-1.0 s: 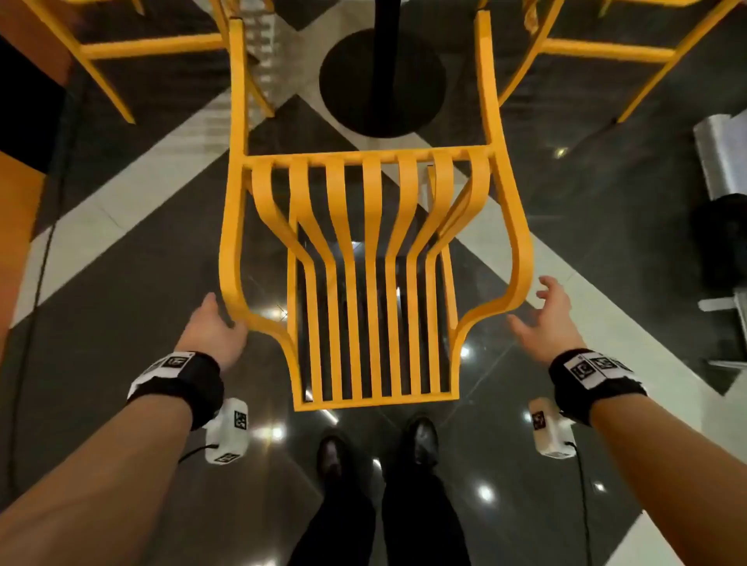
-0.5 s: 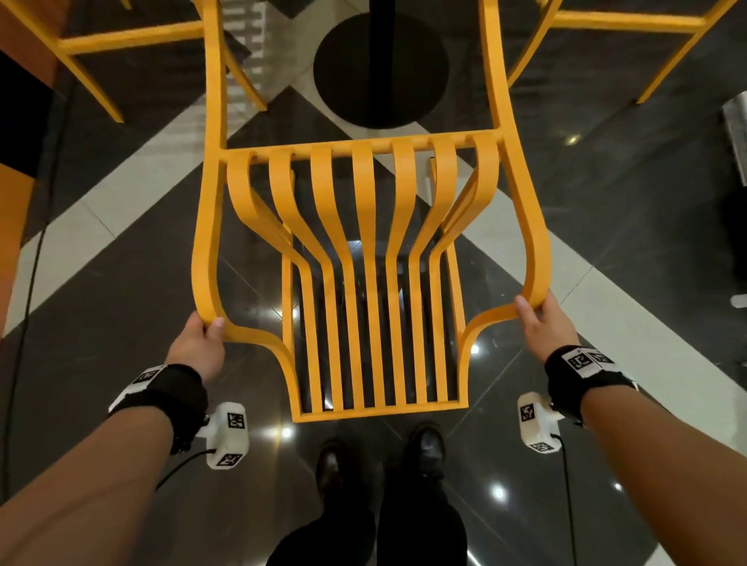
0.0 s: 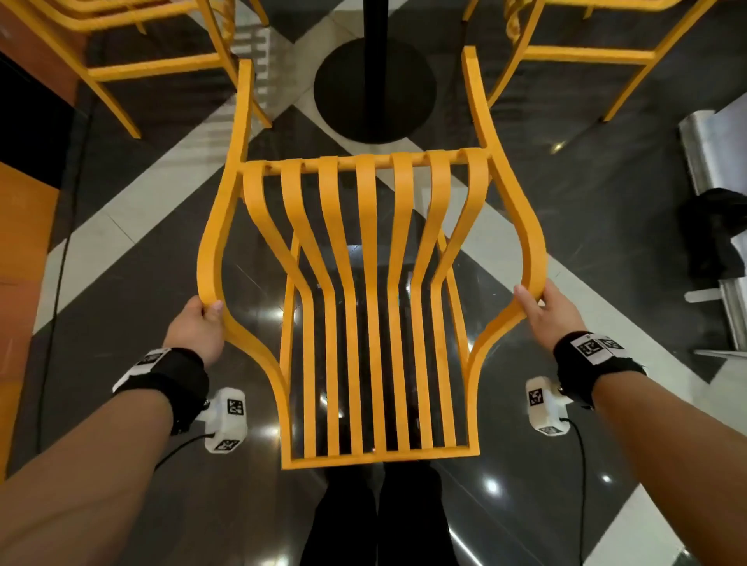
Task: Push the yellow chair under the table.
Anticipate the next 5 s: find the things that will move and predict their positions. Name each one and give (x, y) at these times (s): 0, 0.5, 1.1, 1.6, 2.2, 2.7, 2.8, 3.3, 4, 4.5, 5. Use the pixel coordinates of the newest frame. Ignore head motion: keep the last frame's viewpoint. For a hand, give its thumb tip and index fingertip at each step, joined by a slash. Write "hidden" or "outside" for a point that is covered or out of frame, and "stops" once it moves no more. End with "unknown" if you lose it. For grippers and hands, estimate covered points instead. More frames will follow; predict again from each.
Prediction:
yellow slatted armchair: (372, 286) (378, 344) (373, 344) (382, 318) (375, 264) (383, 170) (385, 159) (387, 118) (364, 50) (371, 45) outside
left hand: (215, 300)/(216, 315) (189, 231)/(185, 254) (309, 480)/(301, 464) (330, 484)/(298, 459) (306, 337)/(299, 347) (288, 203)/(265, 201) (290, 190)/(265, 193) (283, 134)/(305, 125) (268, 13)/(293, 8) (281, 22)/(293, 14) unknown
right hand: (517, 287)/(520, 295) (570, 236)/(578, 268) (576, 175)/(578, 217) (535, 259)/(577, 219) (495, 409)/(513, 365) (519, 220)/(541, 224) (520, 205)/(541, 209) (525, 136)/(558, 145) (486, 36)/(531, 39) (502, 21)/(529, 31) unknown

